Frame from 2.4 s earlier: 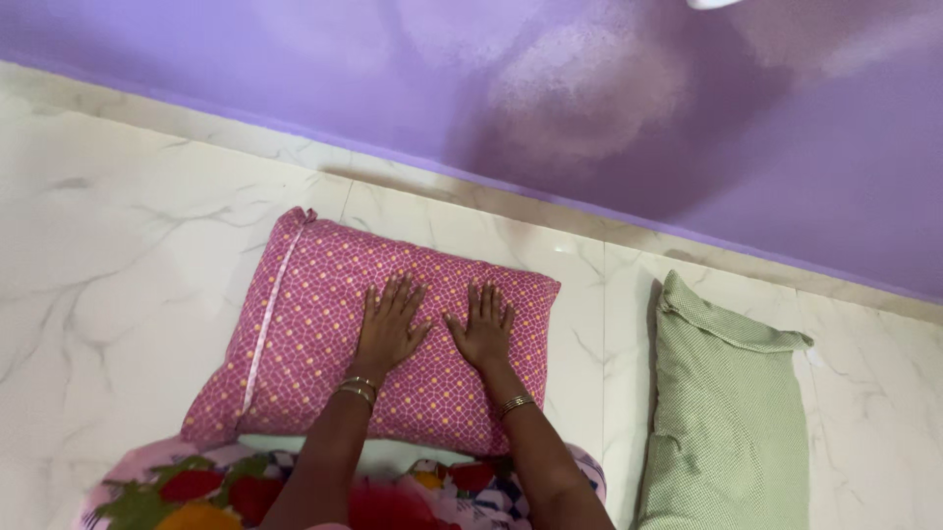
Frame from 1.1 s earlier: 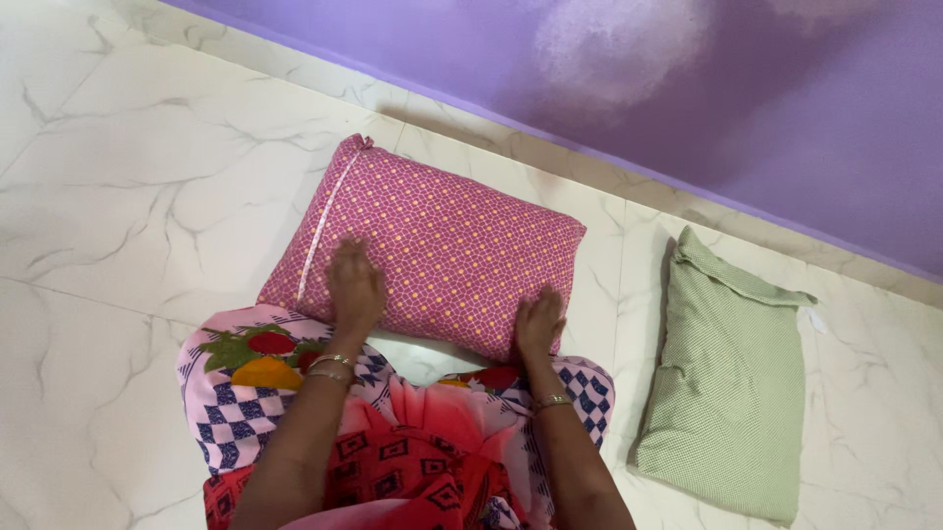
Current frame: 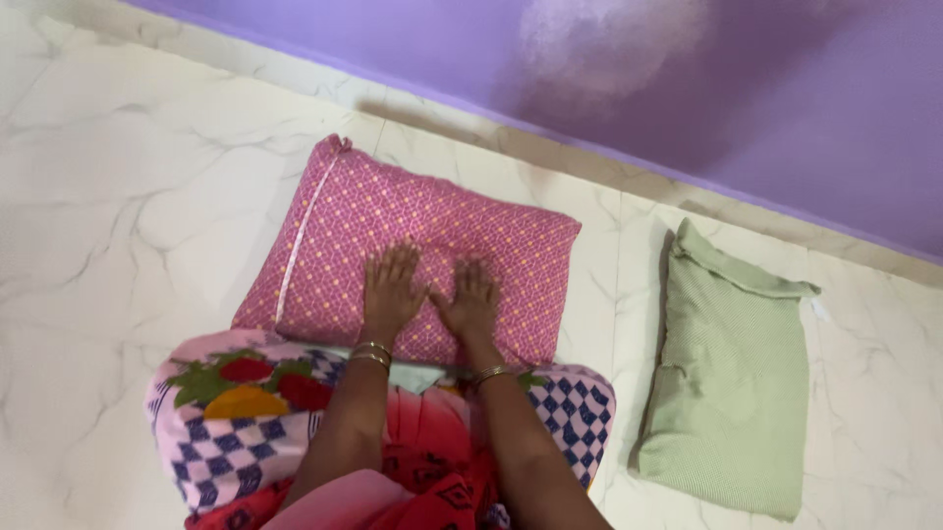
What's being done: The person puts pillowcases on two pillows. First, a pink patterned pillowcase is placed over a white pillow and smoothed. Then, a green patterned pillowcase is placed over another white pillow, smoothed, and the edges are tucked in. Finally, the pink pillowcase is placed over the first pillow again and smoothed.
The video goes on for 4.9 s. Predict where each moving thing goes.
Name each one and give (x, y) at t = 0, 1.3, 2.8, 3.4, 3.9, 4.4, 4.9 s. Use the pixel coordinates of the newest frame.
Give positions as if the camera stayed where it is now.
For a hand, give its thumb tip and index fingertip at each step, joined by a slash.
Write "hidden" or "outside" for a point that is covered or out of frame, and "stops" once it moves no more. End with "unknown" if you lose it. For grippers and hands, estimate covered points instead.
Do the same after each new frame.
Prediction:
pink patterned pillow: (418, 262) (418, 262) (399, 282) (398, 277) (447, 242) (533, 251) (563, 256)
left hand: (424, 280)/(413, 246) (430, 261)/(413, 225) (347, 256)/(315, 223) (336, 345)/(315, 305) (318, 398)/(309, 357) (325, 404)/(317, 363) (372, 408)/(370, 367)
right hand: (433, 291)/(463, 260) (491, 261)/(509, 235) (520, 300)/(551, 290) (403, 364)/(388, 293) (418, 289)/(440, 248) (505, 273)/(542, 257) (557, 283)/(569, 293)

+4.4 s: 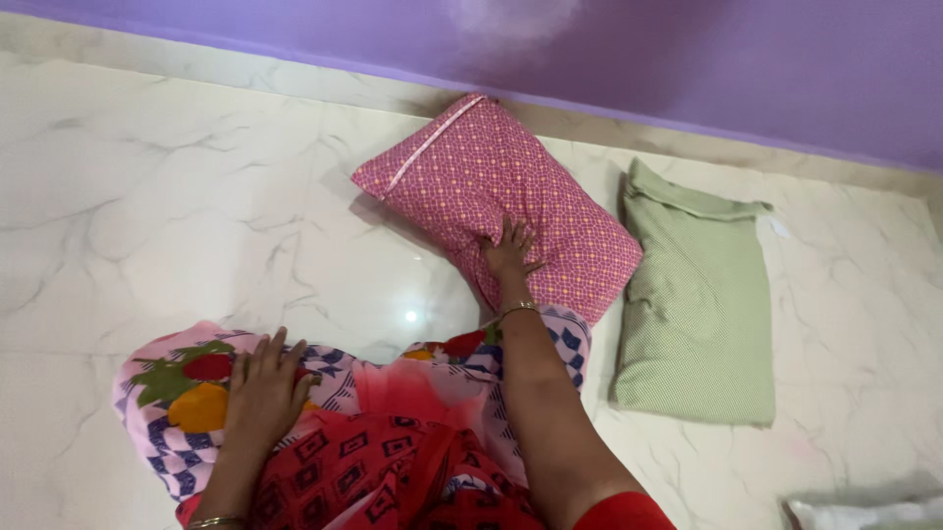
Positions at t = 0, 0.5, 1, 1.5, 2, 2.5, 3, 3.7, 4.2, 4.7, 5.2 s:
pink patterned pillow: (498, 209) (530, 210) (511, 225) (605, 294) (639, 311) (638, 323) (638, 323) (638, 323) (626, 312) (683, 305) (666, 305)
green checked pillow: (698, 297) (698, 297) (698, 297) (698, 297) (698, 297) (780, 323) (776, 312) (453, 193) (314, 230) (308, 221) (360, 237)
left hand: (312, 378)/(299, 341) (354, 373)/(347, 335) (355, 368)/(346, 335) (347, 364)/(341, 332) (343, 364)/(336, 336) (340, 368)/(330, 345) (344, 371)/(333, 351) (333, 359)/(326, 336) (315, 323)/(280, 266) (329, 295)/(291, 245) (378, 307)/(378, 290)
right hand: (476, 235)/(510, 215) (529, 238)/(543, 248) (546, 267)/(581, 239) (600, 335)/(654, 332) (650, 331)/(694, 339) (711, 356)/(764, 357) (791, 334)/(797, 340) (550, 238)/(547, 218) (567, 315)/(585, 286) (611, 293)/(633, 269) (396, 347)/(404, 307)

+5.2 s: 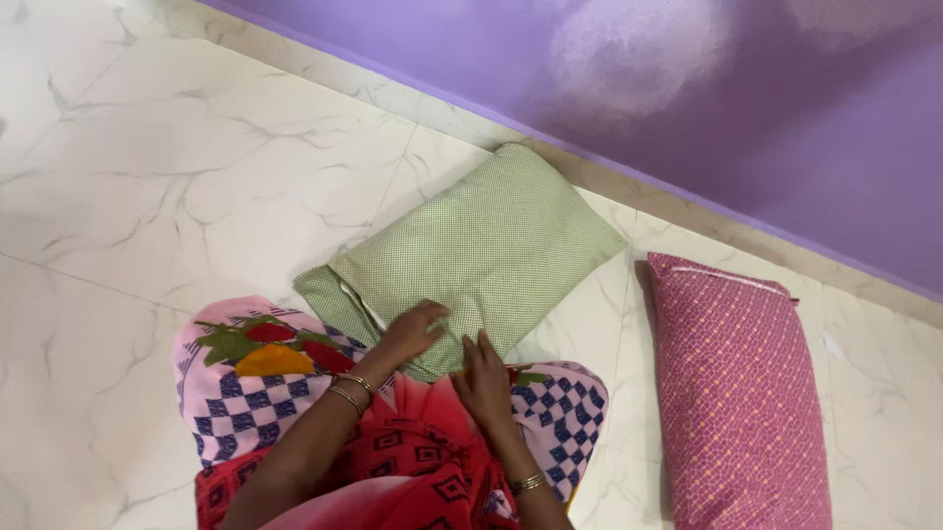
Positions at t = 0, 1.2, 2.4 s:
green checked pillow: (464, 262) (436, 246) (439, 241)
left hand: (447, 328)/(448, 311) (415, 331)/(411, 331) (381, 319)/(372, 315)
right hand: (454, 370)/(471, 333) (503, 309)/(508, 278) (499, 341)/(508, 334)

